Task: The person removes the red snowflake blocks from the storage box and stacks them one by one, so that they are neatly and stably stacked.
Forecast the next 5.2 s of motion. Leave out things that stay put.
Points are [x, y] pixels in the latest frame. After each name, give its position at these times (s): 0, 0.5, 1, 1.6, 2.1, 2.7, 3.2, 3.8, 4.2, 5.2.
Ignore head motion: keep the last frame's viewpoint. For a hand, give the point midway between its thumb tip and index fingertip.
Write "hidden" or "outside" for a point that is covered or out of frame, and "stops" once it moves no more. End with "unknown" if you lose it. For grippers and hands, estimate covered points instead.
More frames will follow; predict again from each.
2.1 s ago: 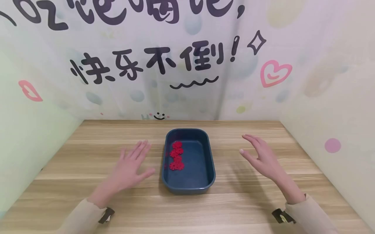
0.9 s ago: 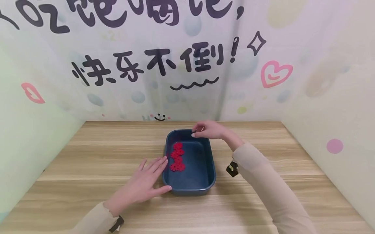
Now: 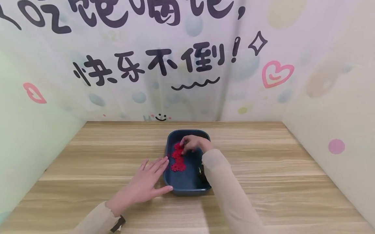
red snowflake block: [182, 153] [182, 153] [181, 152] [181, 152] [181, 152] [183, 149] [186, 142] [201, 147] [214, 149] [227, 159]
right hand: [181, 149] [181, 151] [180, 152] [181, 152] [181, 153] [184, 150] [187, 143] [201, 149] [213, 150] [226, 161]

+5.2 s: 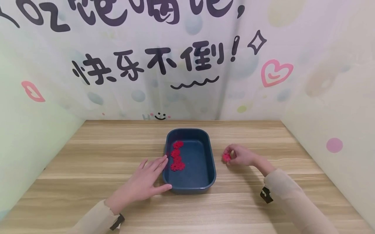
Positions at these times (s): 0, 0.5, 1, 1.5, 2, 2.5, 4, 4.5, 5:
right hand: [226, 159] [227, 158] [228, 156] [219, 136] [193, 123] [177, 132] [174, 154] stops

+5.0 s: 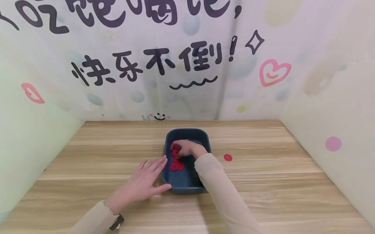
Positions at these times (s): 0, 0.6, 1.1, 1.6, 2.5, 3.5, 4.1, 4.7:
red snowflake block: [175, 151] [176, 153] [176, 151] [182, 140] [212, 140] [229, 155] stops
right hand: [173, 154] [174, 155] [175, 152] [180, 142] [209, 142] [227, 158] stops

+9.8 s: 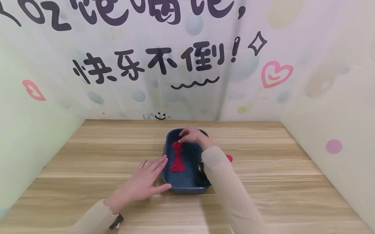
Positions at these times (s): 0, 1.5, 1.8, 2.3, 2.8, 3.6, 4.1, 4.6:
red snowflake block: [177, 145] [176, 145] [176, 145] [175, 145] [175, 146] [175, 148] [177, 141] [190, 135]
right hand: [179, 138] [177, 145] [176, 145] [175, 146] [172, 146] [173, 148] [177, 142] [188, 137]

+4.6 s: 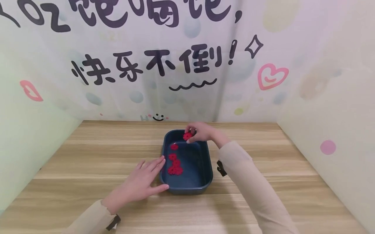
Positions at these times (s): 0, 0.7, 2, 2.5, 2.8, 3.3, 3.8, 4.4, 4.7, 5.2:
red snowflake block: [187, 136] [197, 145] [226, 156] stops
right hand: [186, 138] [196, 146] [225, 156] [225, 159] [225, 159] [224, 160] [224, 160] [224, 160] [225, 157] [221, 140]

